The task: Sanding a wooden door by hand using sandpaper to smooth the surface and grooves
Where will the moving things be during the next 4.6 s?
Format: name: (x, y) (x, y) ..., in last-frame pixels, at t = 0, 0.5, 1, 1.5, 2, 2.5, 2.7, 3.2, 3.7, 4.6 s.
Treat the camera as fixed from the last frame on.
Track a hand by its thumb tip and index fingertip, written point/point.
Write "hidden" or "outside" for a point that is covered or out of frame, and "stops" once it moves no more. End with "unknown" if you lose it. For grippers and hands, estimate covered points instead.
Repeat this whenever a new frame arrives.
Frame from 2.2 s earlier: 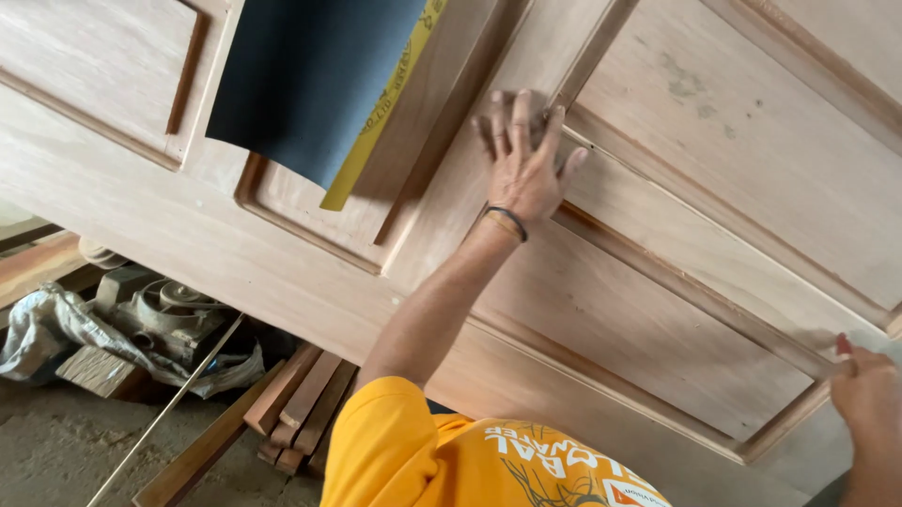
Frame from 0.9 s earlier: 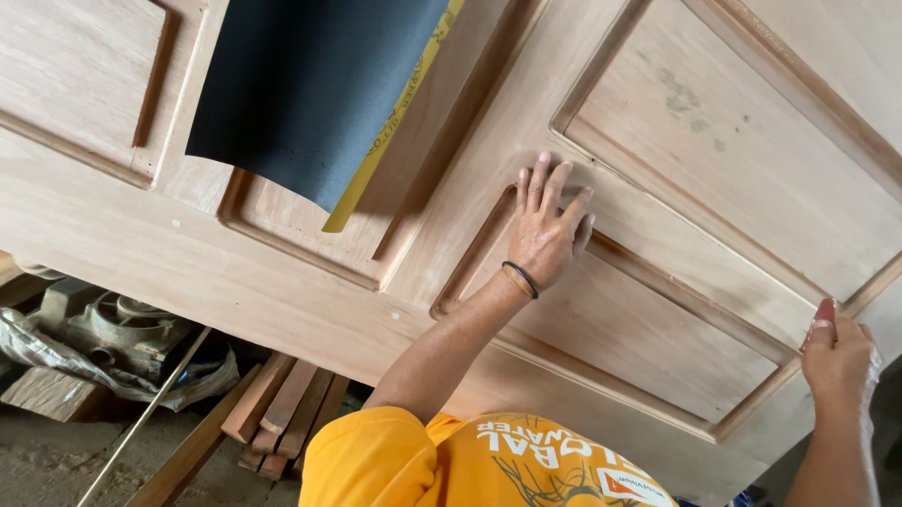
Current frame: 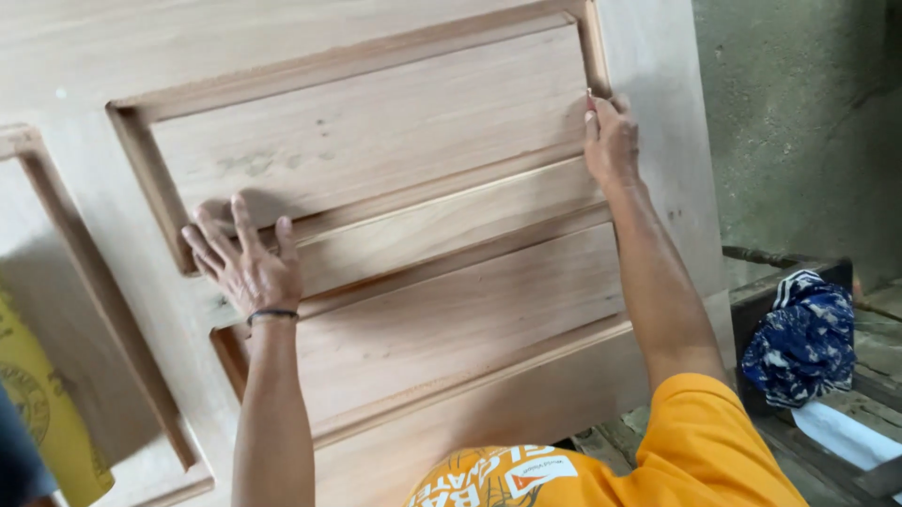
small folded red sandpaper: (591, 103) (589, 107) (590, 89) (585, 71) (588, 57) (584, 47) (581, 38) (600, 109) (600, 105) (590, 56)
left hand: (283, 220)/(237, 197) (286, 214)/(241, 195) (286, 214)/(244, 195) (280, 222)/(236, 203) (271, 233)/(226, 211) (270, 237)/(224, 218) (267, 237)/(224, 215) (274, 229)/(232, 212) (277, 220)/(235, 200) (273, 219)/(234, 199)
right hand: (594, 110)/(588, 93) (592, 111)/(587, 94) (594, 95)/(586, 83) (589, 84)/(585, 76) (590, 75)/(592, 70) (592, 63)/(589, 57) (586, 53)/(583, 44) (602, 118)/(608, 119) (598, 107)/(608, 116) (586, 57)/(592, 61)

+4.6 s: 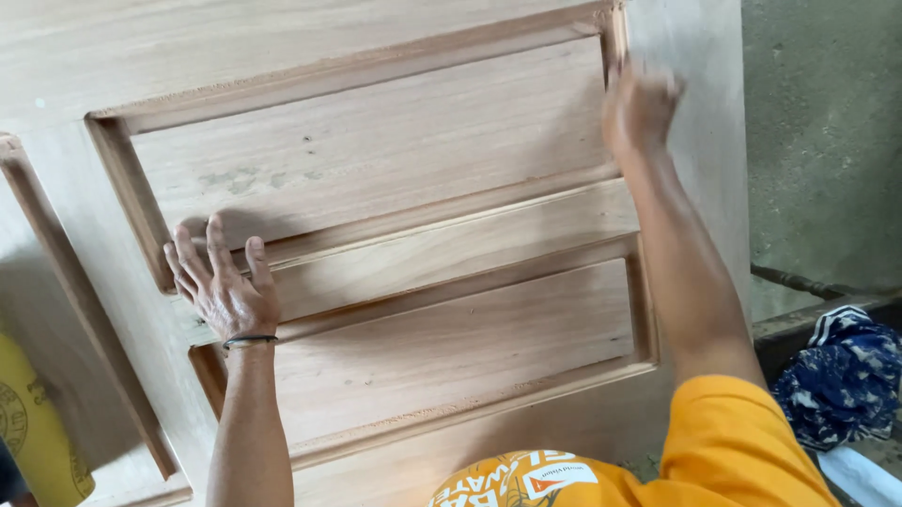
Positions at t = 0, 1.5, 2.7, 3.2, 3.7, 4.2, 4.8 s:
small folded red sandpaper: (619, 66) (645, 159) (650, 150) (648, 153) (646, 156) (644, 158) (630, 168)
right hand: (614, 67)/(621, 72) (632, 164)/(650, 170) (646, 148)/(654, 165) (641, 105)/(636, 117) (638, 96)/(652, 116) (635, 169)/(646, 172) (618, 174)/(622, 185)

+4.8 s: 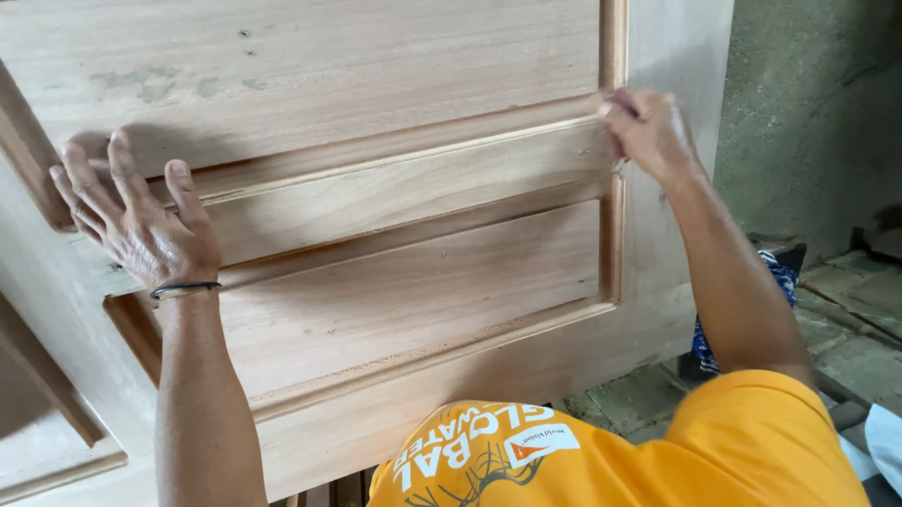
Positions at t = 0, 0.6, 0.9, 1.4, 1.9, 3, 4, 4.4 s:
small folded red sandpaper: (620, 100) (492, 146) (566, 126) (539, 141) hidden (230, 211) (279, 173) (101, 215)
left hand: (173, 159)/(119, 129) (176, 157)/(123, 127) (177, 156)/(124, 128) (56, 257)/outside (58, 296)/outside (50, 299)/outside stops
right hand: (606, 107)/(609, 119) (509, 157)/(500, 130) (561, 146)/(558, 116) (550, 156)/(534, 127) (322, 205)/(272, 198) (240, 220)/(218, 208) (284, 175)/(303, 171) (117, 206)/(126, 213)

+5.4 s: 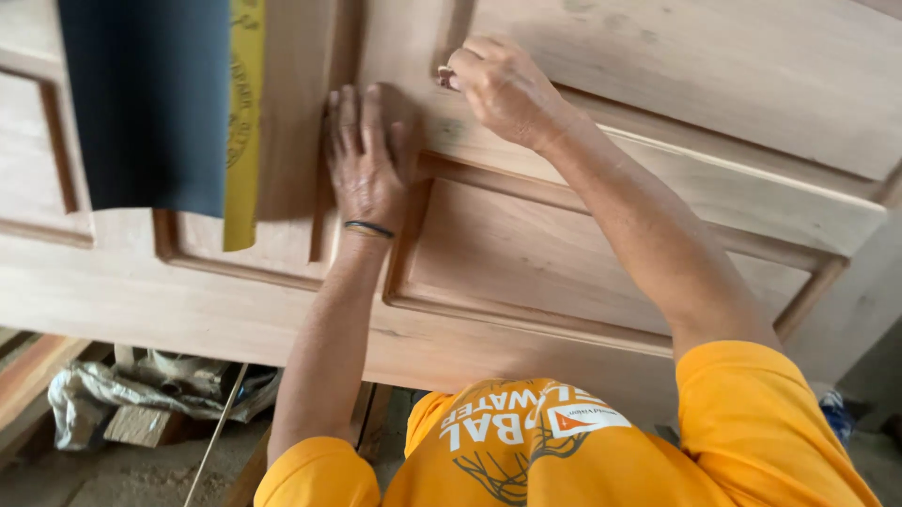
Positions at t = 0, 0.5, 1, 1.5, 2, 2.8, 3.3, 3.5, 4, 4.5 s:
small folded red sandpaper: (447, 76) (625, 124) (832, 186) (861, 196) (794, 174) (569, 114) (442, 32) outside (427, 67) (426, 78)
left hand: (396, 126)/(371, 90) (397, 125)/(374, 89) (415, 125)/(391, 85) (639, 148)/(618, 97) (634, 146)/(611, 97) (370, 157)/(337, 121) (273, 109)/(205, 60) (287, 110)/(215, 62) (294, 106)/(228, 66) (279, 111)/(208, 60)
right hand: (457, 81)/(467, 84) (638, 126)/(638, 131) (827, 184)/(822, 181) (870, 196)/(866, 201) (814, 177)/(809, 179) (575, 115)/(576, 116) (445, 5)/(444, 9) outside (421, 70)/(436, 85) (452, 81)/(453, 92)

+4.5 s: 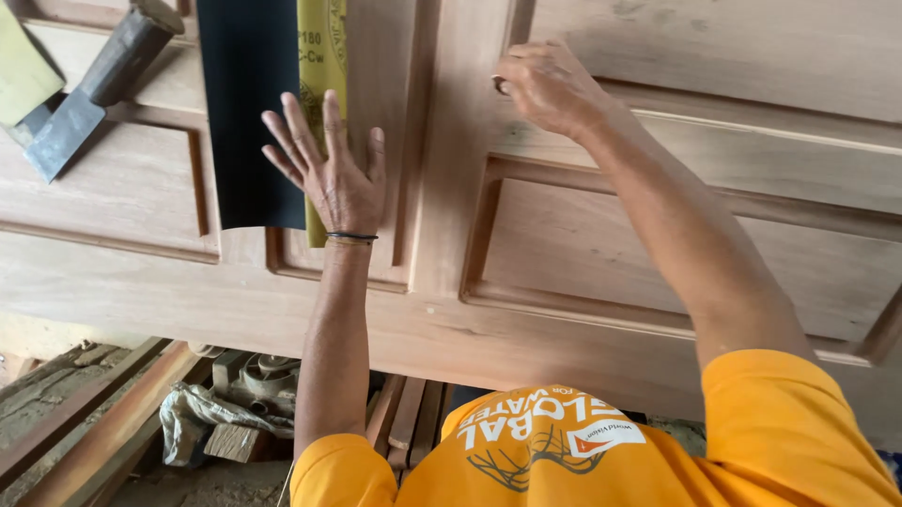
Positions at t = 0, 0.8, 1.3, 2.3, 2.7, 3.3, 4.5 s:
small folded red sandpaper: (500, 85) (869, 111) outside hidden hidden outside hidden
left hand: (378, 126)/(327, 88) (761, 151)/(754, 113) outside outside outside (650, 187)/(631, 156) (454, 272)/(419, 261)
right hand: (523, 84)/(525, 93) outside outside unknown

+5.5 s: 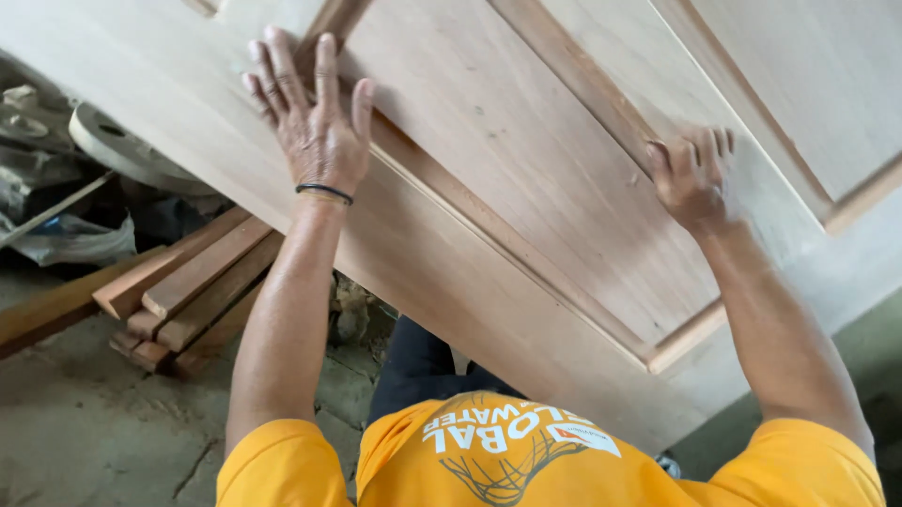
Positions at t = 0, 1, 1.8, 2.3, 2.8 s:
left hand: (367, 77)/(321, 33) (354, 79)/(313, 42) (425, 154)/(385, 129) (474, 284)/(458, 258) (459, 276)/(444, 249)
right hand: (646, 141)/(666, 150) outside (753, 254)/(769, 226) (555, 280)/(573, 266) (578, 309)/(588, 307)

